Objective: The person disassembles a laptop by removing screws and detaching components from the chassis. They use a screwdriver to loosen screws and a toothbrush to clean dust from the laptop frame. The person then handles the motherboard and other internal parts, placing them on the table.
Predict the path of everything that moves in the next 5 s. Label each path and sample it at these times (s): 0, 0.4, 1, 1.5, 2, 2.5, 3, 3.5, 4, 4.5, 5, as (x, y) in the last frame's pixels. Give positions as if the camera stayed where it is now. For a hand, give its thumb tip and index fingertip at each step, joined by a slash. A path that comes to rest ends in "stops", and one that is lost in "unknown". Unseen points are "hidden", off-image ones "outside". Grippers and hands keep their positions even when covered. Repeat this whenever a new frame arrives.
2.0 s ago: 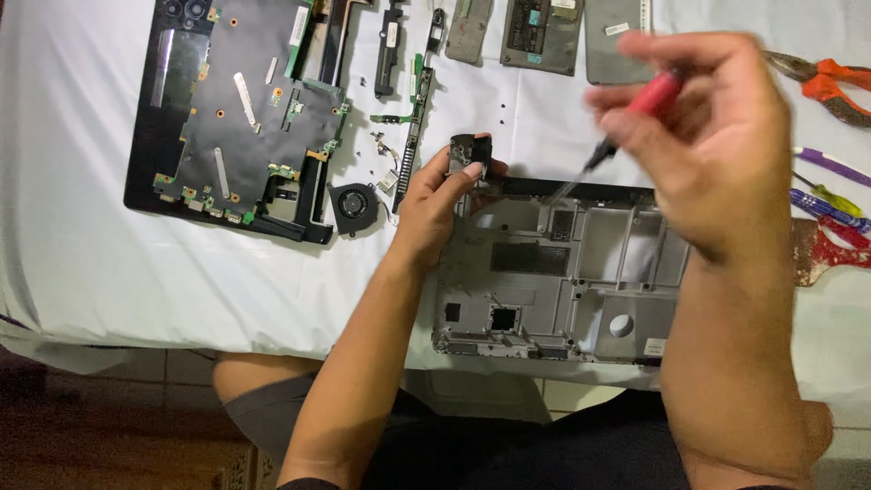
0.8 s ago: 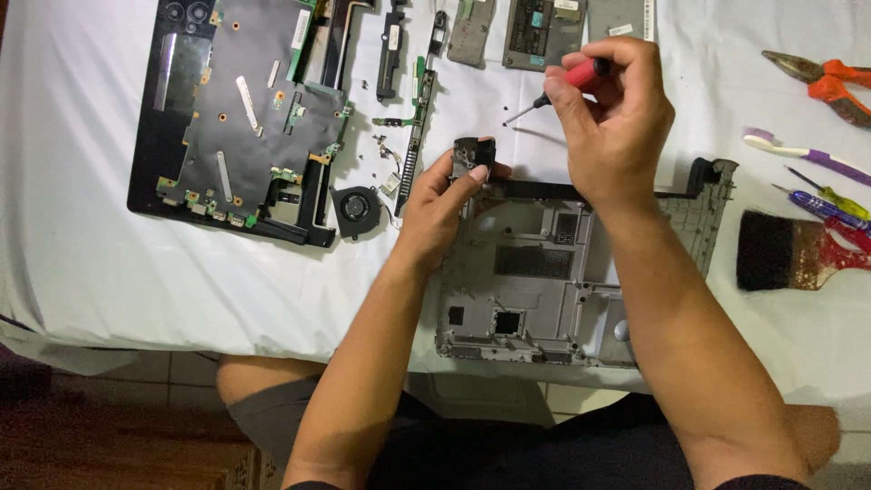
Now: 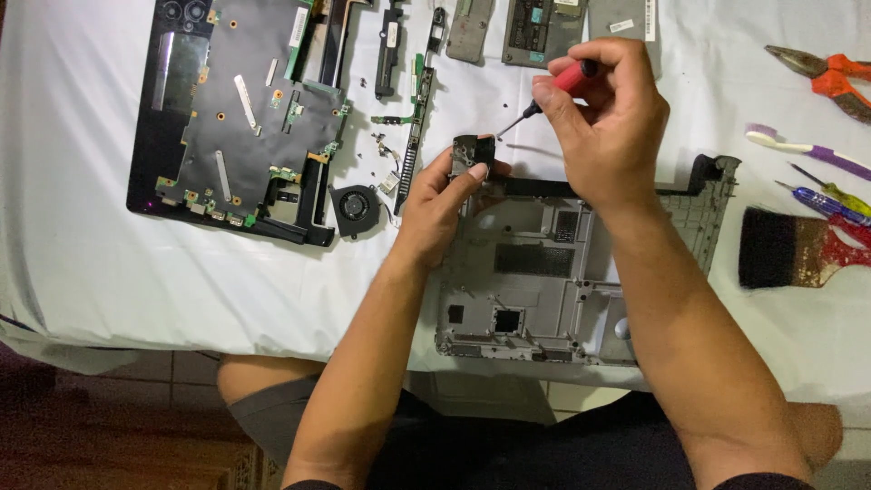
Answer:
right hand: (538, 84)/(573, 59) (529, 88)/(562, 57) (534, 83)/(566, 54) (528, 87)/(562, 57) (534, 82)/(566, 56) (537, 82)/(569, 57) (532, 86)/(566, 57) (532, 86)/(563, 58) (520, 96)/(541, 72) (521, 95)/(547, 71) (530, 88)/(554, 63)

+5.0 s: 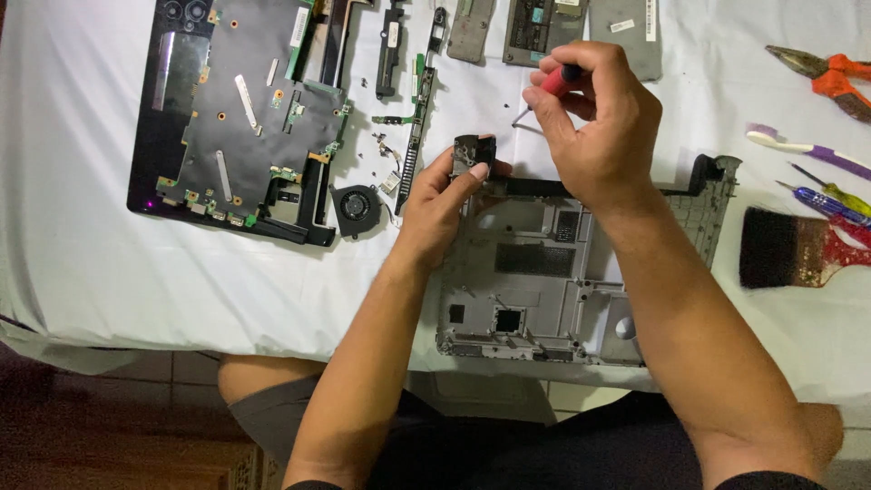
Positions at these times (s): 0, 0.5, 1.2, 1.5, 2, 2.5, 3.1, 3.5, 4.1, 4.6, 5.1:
red-handled screwdriver: (548, 90) (553, 88) (548, 106) (545, 106) (542, 108) (540, 110) (524, 121) (523, 127) hidden hidden (495, 134)
tiny black screw: (513, 125) (511, 126) (482, 145) (483, 145) (482, 146) (481, 148) hidden hidden hidden hidden hidden
left hand: (482, 166)/(493, 154) (482, 166)/(492, 148) (485, 167)/(488, 136) (484, 167)/(487, 135) (485, 167)/(489, 135) (484, 167)/(488, 137) (484, 164)/(489, 137) (481, 165)/(490, 138) (483, 164)/(482, 166) (485, 167)/(488, 158) (488, 166)/(492, 135)
right hand: (531, 87)/(556, 61) (535, 84)/(566, 54) (531, 107)/(572, 72) (528, 106)/(570, 71) (526, 107)/(566, 74) (523, 110)/(564, 76) (501, 125)/(526, 89) (498, 136)/(524, 98) (493, 152)/(462, 106) (448, 129)/(493, 127) (468, 143)/(486, 102)

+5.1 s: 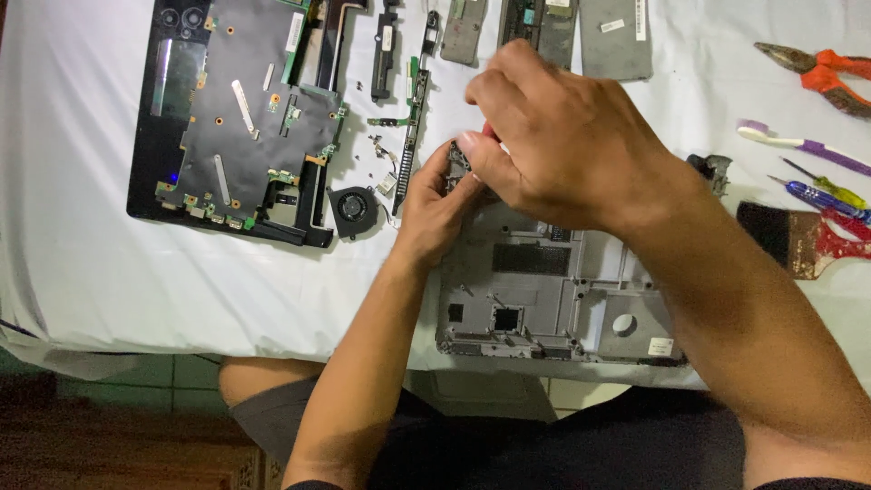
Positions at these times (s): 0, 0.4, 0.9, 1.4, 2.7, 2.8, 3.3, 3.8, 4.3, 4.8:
red-handled screwdriver: (489, 132) (481, 119) (490, 113) (494, 129) (547, 78) (548, 81) (553, 90) (553, 103) (597, 101) (777, 133)
tiny black screw: (499, 104) (499, 104) (499, 104) (499, 104) (499, 104) (499, 104) (499, 104) (500, 120) (532, 115) (694, 131)
left hand: (484, 164)/(487, 134) (485, 171)/(483, 139) (491, 170)/(488, 145) (489, 169)/(489, 139) (489, 173)/(484, 140) (488, 173)/(484, 139) (487, 173)/(483, 140) (488, 173)/(484, 140) (489, 173)/(485, 141) (482, 173)/(461, 134)
right hand: (462, 141)/(479, 101) (451, 128)/(473, 95) (478, 109)/(462, 102) (482, 139)/(472, 93) (529, 76)/(527, 80) (531, 80)/(529, 83) (539, 84)/(540, 87) (539, 96)/(538, 101) (594, 93)/(588, 94) (790, 121)/(779, 118)

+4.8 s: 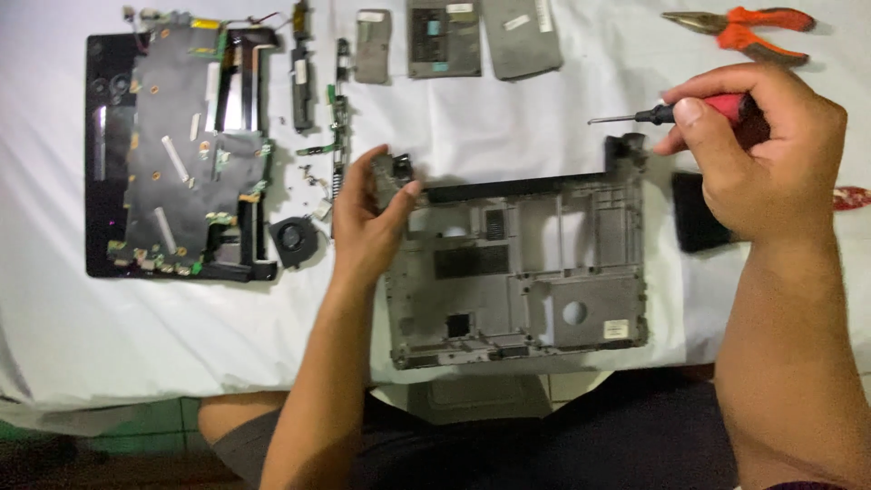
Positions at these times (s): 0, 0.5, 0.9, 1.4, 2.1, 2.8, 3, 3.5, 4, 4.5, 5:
red-handled screwdriver: (680, 113) (717, 123) (704, 126) (701, 131) (697, 132) (692, 133) (692, 132) (689, 135) (685, 132) (671, 120) (674, 123)
tiny black screw: (589, 122) (639, 136) (642, 138) (648, 141) (645, 142) (642, 139) (644, 139) (644, 142) hidden hidden hidden
left hand: (415, 185)/(391, 149) (401, 198)/(365, 160) (563, 185)/(556, 161) (603, 173)/(600, 133) (588, 196)/(576, 159) stops
right hand: (689, 99)/(679, 98) (728, 107)/(721, 110) (709, 115)/(704, 117) (705, 119)/(698, 125) (698, 122)/(694, 129) (697, 124)/(689, 128) (695, 124)/(688, 128) (692, 127)/(684, 133) (685, 124)/(681, 126) (679, 115)/(667, 90) (690, 125)/(670, 94)

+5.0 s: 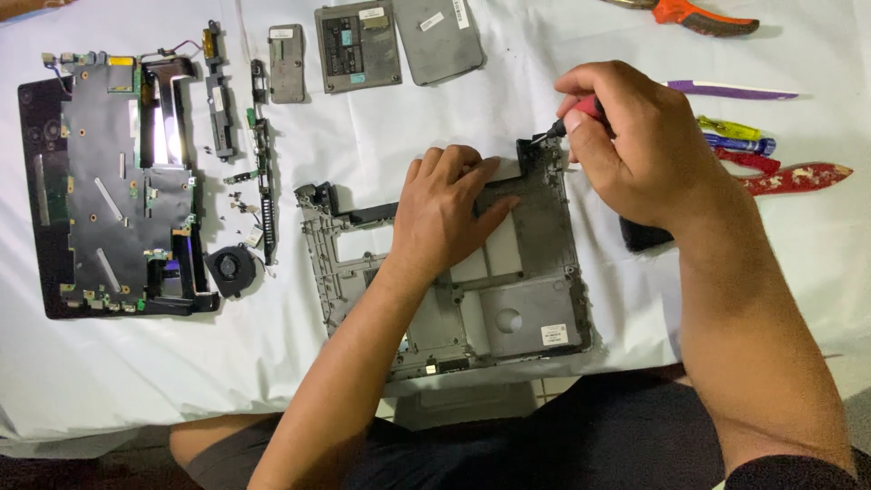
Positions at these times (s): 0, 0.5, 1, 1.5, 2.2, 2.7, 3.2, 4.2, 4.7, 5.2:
red-handled screwdriver: (569, 118) (560, 117) (572, 116) (575, 119) (573, 120) (573, 121) (581, 121) (584, 129) (584, 127) (575, 117)
left hand: (513, 199)/(494, 164) (512, 199)/(494, 166) (513, 199)/(496, 165) (511, 199)/(495, 165) (512, 201)/(495, 166) (511, 199)/(495, 166) (512, 198)/(495, 163) (509, 160)/(510, 152) (515, 161)/(514, 154) (510, 169)/(528, 144)
right hand: (582, 119)/(563, 86) (544, 118)/(563, 113) (570, 120)/(569, 108) (577, 124)/(573, 111) (577, 121)/(578, 110) (578, 121)/(580, 110) (585, 114)/(589, 111) (592, 119)/(590, 119) (586, 133)/(592, 83) (569, 124)/(577, 95)

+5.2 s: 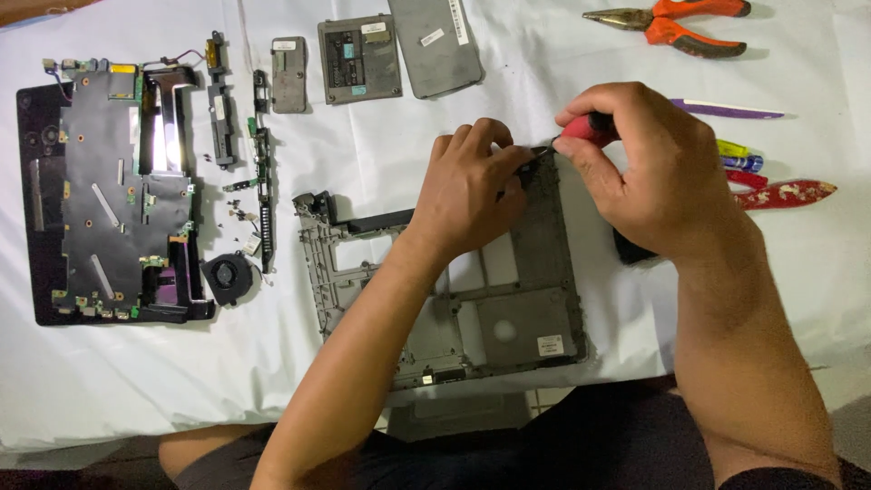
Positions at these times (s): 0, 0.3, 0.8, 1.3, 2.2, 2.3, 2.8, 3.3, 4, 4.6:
red-handled screwdriver: (572, 132) (565, 133) (562, 133) (557, 131) (537, 115) (556, 120) (543, 135) (532, 126) (522, 136) (546, 123)
left hand: (507, 181)/(525, 157) (507, 184)/(523, 157) (495, 169)/(523, 143) (533, 157)/(531, 79) (497, 216)/(485, 186) stops
right hand: (566, 139)/(573, 111) (558, 139)/(568, 110) (554, 139)/(566, 118) (540, 144)/(551, 86) (496, 114)/(523, 111) (526, 86)/(560, 122) (541, 84)/(563, 95) (530, 132)/(513, 100) (521, 113)/(517, 117) (540, 127)/(523, 85)

